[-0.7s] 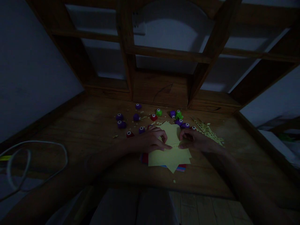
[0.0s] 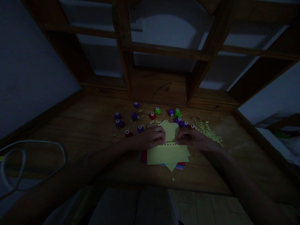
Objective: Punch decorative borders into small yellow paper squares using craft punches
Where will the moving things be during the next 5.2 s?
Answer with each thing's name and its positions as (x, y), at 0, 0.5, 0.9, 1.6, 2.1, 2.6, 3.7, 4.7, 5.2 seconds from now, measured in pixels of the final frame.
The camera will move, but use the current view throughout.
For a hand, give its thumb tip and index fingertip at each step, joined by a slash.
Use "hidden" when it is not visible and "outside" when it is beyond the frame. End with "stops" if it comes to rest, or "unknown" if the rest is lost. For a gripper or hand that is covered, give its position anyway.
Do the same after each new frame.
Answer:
left hand: (165, 142)/(164, 143) (165, 145)/(163, 144) (164, 145)/(172, 146) (157, 157)/(170, 150) (146, 158)/(157, 152) (158, 163)/(167, 154) (158, 164)/(171, 150) (148, 162)/(159, 148) (155, 165)/(166, 152)
right hand: (179, 143)/(178, 142) (177, 145)/(177, 142) (177, 144)/(178, 142) (173, 146)/(179, 141) (178, 144)/(180, 139) (177, 152)/(176, 155) (182, 164)/(179, 159) (183, 163)/(180, 158) (182, 162)/(182, 158)

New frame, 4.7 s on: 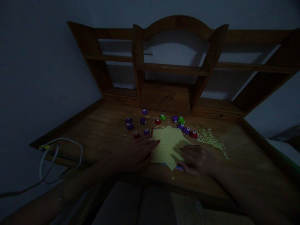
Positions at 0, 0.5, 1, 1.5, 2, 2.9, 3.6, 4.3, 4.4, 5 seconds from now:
left hand: (151, 158)/(161, 147) (157, 162)/(167, 151) unknown
right hand: (182, 163)/(181, 159) (182, 162)/(182, 159) (189, 140)/(188, 141) (166, 148)/(166, 143) (164, 149)/(163, 148) (163, 149)/(161, 150) (165, 150)/(162, 150) (166, 151)/(163, 149) (165, 151)/(162, 149) (168, 152)/(166, 151)

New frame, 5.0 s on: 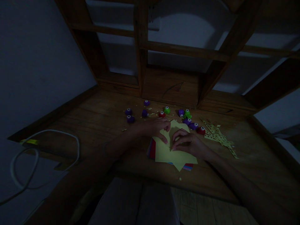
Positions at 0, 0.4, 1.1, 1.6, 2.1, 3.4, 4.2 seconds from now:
punched yellow paper strip: (172, 145) (172, 146) (173, 145) (173, 149) (174, 149) (179, 146) (184, 154)
left hand: (167, 142)/(167, 132) (168, 147)/(168, 133) (169, 145)/(167, 132) (168, 146)/(168, 132) (168, 148)/(168, 132) (173, 149)/(168, 133) (177, 144)/(170, 132)
right hand: (175, 151)/(172, 149) (175, 148)/(172, 146) (178, 149)/(174, 145) (180, 149)/(177, 148) (181, 150)/(179, 149) (186, 149)/(183, 148) (185, 148)/(181, 145)

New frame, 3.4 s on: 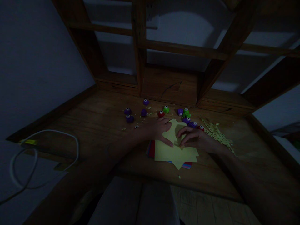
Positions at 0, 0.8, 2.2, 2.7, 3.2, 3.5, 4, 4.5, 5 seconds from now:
punched yellow paper strip: (178, 145) (183, 153) (181, 149) (189, 154) (178, 148) (186, 155) (189, 157) (196, 138) (188, 113)
left hand: (172, 148)/(168, 132) (176, 143)/(169, 131) (174, 144)/(170, 131) (174, 144)/(169, 131) (174, 144)/(168, 131) (174, 144)/(168, 131) (174, 144)/(168, 131) (175, 145)/(170, 130) (180, 148)/(187, 131)
right hand: (185, 147)/(182, 147) (184, 147)/(180, 144) (187, 148)/(185, 147) (187, 147)/(183, 145) (190, 149)/(187, 147) (191, 148)/(184, 143) (190, 148)/(187, 147) (194, 136)/(193, 135) (195, 123)/(194, 124)

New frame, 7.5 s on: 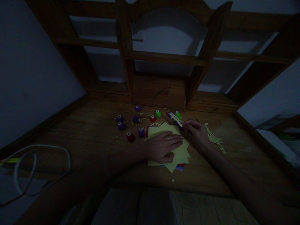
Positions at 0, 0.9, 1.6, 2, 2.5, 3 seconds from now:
left hand: (174, 157)/(186, 144) (158, 119)/(158, 119) stops

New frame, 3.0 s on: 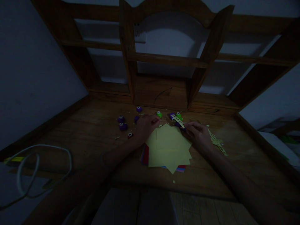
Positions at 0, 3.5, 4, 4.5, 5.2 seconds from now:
stack of colored paper squares: (167, 148) (167, 148) (167, 148) (166, 149) (164, 154)
left hand: (160, 121)/(160, 120) outside/(118, 195) (153, 173)/(144, 152) (147, 161)/(146, 149) (157, 175)/(147, 148)

